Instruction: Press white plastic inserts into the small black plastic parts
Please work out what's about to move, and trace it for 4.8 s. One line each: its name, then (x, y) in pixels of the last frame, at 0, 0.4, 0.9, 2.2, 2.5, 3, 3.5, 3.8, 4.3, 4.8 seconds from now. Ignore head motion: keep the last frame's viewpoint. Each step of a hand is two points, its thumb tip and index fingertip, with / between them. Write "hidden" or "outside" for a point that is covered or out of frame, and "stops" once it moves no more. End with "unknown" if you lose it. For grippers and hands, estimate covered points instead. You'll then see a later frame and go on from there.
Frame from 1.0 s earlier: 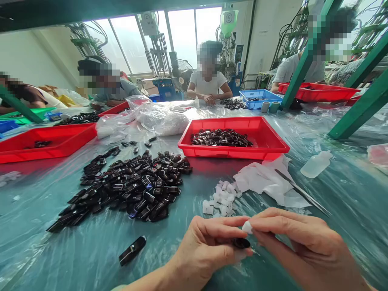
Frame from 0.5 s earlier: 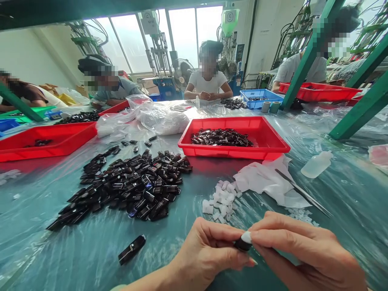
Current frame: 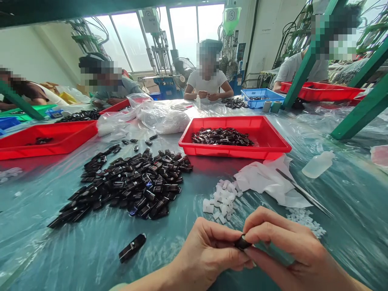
small black plastic part: (242, 242) (242, 237) (238, 232) (247, 248) (246, 248) (248, 251) stops
translucent squeeze bottle: (318, 165) (318, 165) (317, 160) (268, 222) stops
left hand: (255, 263)/(261, 257) (255, 251)/(254, 246) (251, 247)/(251, 241) (261, 266)/(264, 264) (261, 266)/(262, 263) (261, 272)/(264, 271) (262, 274)/(265, 273) (260, 272)/(264, 271) (262, 274)/(267, 274) (261, 274)/(266, 273)
right hand: (254, 242)/(247, 249) (279, 196)/(278, 187) (304, 156)/(302, 154) (272, 215)/(249, 208) (276, 217)/(252, 211) (277, 219)/(252, 212) (272, 214)/(249, 211) (272, 217)/(251, 212) (272, 217)/(251, 210) (275, 214)/(251, 213)

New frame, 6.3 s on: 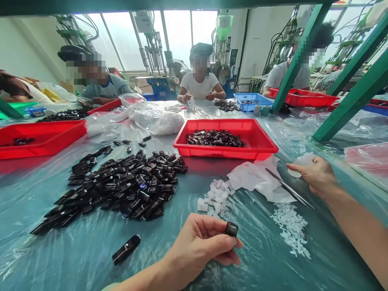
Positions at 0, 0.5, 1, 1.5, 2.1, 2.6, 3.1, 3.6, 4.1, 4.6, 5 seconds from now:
small black plastic part: (231, 230) (227, 229) (229, 228) (231, 228) (231, 228) (230, 228) (230, 229) (229, 229) (224, 222) (228, 226) (236, 235)
white plastic insert: hidden hidden hidden (237, 211) (232, 218) (230, 219) hidden hidden hidden hidden hidden
tiny white plastic insert: hidden hidden hidden hidden hidden hidden hidden hidden hidden (239, 207) (237, 223)
left hand: (240, 240)/(241, 243) (225, 213)/(237, 237) (226, 215)/(237, 236) (239, 233)/(242, 237) (242, 236)/(244, 235) (238, 236)/(242, 237) (237, 237)/(242, 241) (237, 236)/(241, 242) (223, 212)/(233, 231) (232, 222)/(239, 234) (246, 242)/(250, 249)
right hand: (297, 154)/(301, 151) (234, 206)/(229, 209) (230, 204)/(226, 212) (238, 216)/(236, 212) (237, 225)/(234, 221) (237, 228)/(226, 228) (233, 227)/(223, 229) (233, 230)/(231, 238) (260, 196)/(261, 208) (242, 206)/(241, 215) (239, 220)/(238, 232)

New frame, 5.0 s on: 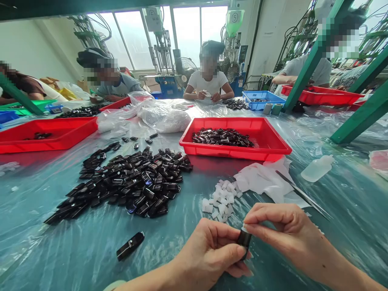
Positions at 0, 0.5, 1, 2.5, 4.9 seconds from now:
small black plastic part: (244, 240) (240, 235) (234, 234) hidden hidden
left hand: (255, 250)/(259, 257) (249, 246)/(252, 247) (246, 236)/(246, 241) (210, 137)/(208, 136) unknown
right hand: (247, 224)/(246, 238) (247, 231)/(238, 235) (243, 229)/(234, 233) (239, 219)/(232, 218) (275, 221)/(274, 227)

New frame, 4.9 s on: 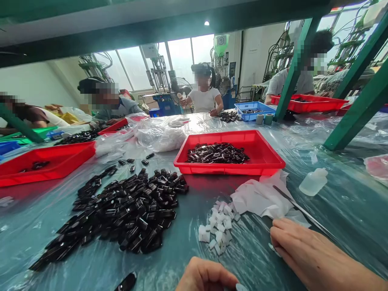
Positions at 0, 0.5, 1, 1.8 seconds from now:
small black plastic part: hidden hidden (241, 288) outside
right hand: (280, 249)/(279, 255) (285, 255)/(271, 254) (275, 239)/(282, 252) outside

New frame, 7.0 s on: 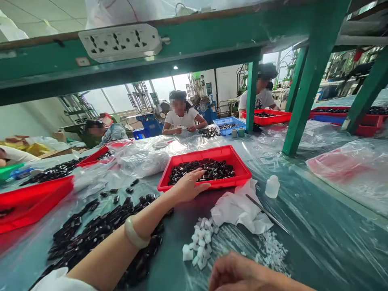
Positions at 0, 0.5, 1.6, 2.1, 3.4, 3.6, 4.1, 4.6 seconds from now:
small black plastic part: hidden outside (208, 280) (209, 284) (200, 273) (205, 287) outside outside
translucent squeeze bottle: (272, 187) (272, 187) (272, 187) (272, 187) (275, 188) (266, 187) (223, 254) (223, 263)
left hand: (210, 185)/(207, 173) outside (204, 268)/(211, 279) (203, 260)/(214, 289) (205, 269)/(211, 271) (210, 289)/outside outside outside

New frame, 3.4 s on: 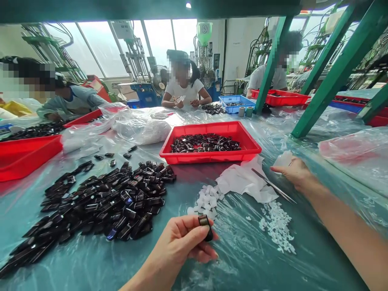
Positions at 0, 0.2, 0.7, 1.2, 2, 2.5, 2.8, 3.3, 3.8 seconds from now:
small black plastic part: (206, 228) (212, 240) (224, 256) (225, 257) (224, 259) stops
translucent squeeze bottle: (283, 162) (277, 159) (234, 212) (234, 219) stops
left hand: (213, 225)/(216, 228) (219, 242)/(224, 244) (231, 264)/(236, 274) (230, 265)/(236, 275) (230, 264)/(237, 280) (232, 269)/(236, 288) (230, 268)/(237, 287) stops
right hand: (281, 154)/(278, 151) (269, 159)/(269, 157) (247, 201)/(223, 199) (240, 214)/(221, 210) (242, 212)/(224, 216) (239, 213)/(223, 214) (239, 212)/(222, 215) (240, 215)/(223, 215) (240, 212)/(223, 215)

